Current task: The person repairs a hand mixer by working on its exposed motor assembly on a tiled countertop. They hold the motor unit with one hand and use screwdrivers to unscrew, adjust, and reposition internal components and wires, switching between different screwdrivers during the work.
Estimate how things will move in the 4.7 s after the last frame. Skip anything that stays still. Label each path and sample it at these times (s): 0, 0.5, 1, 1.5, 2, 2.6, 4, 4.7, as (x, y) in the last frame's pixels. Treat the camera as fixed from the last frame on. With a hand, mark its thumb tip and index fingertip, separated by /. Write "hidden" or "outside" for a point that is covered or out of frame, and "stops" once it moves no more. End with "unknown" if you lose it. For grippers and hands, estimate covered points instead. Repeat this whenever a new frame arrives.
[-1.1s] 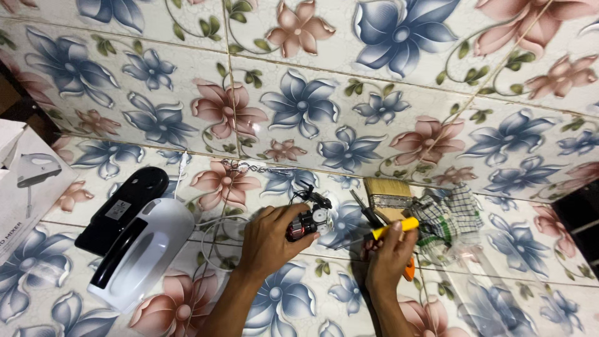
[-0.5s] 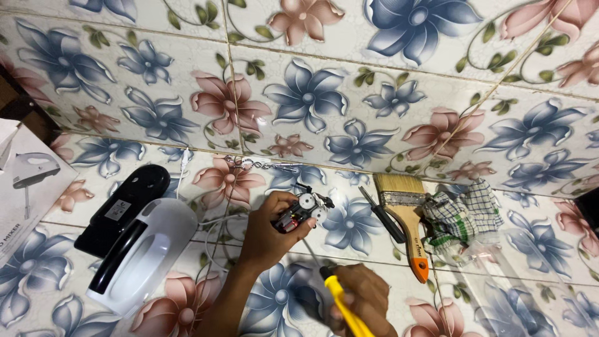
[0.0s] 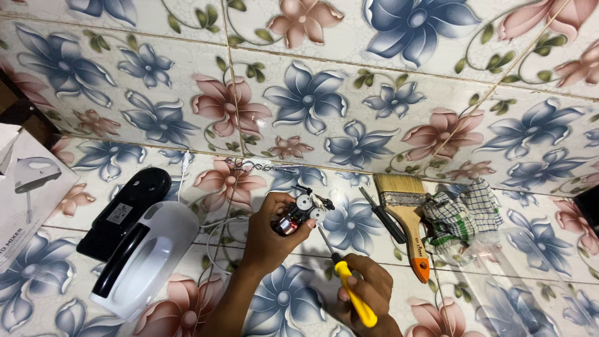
yellow-handled screwdriver: (345, 275) (344, 267) (344, 258) (343, 256) (333, 243) (324, 221) stops
black-handled screwdriver: (384, 217) (384, 217) (384, 217) (384, 217) (384, 217) (374, 221) (373, 253) (358, 254)
right hand: (340, 284)/(354, 279) (340, 273)/(350, 269) (341, 262)/(351, 259) (340, 263)/(350, 257) (326, 252)/(335, 224) (371, 234)/(389, 216) (366, 259)/(362, 247) (360, 259)/(356, 251)

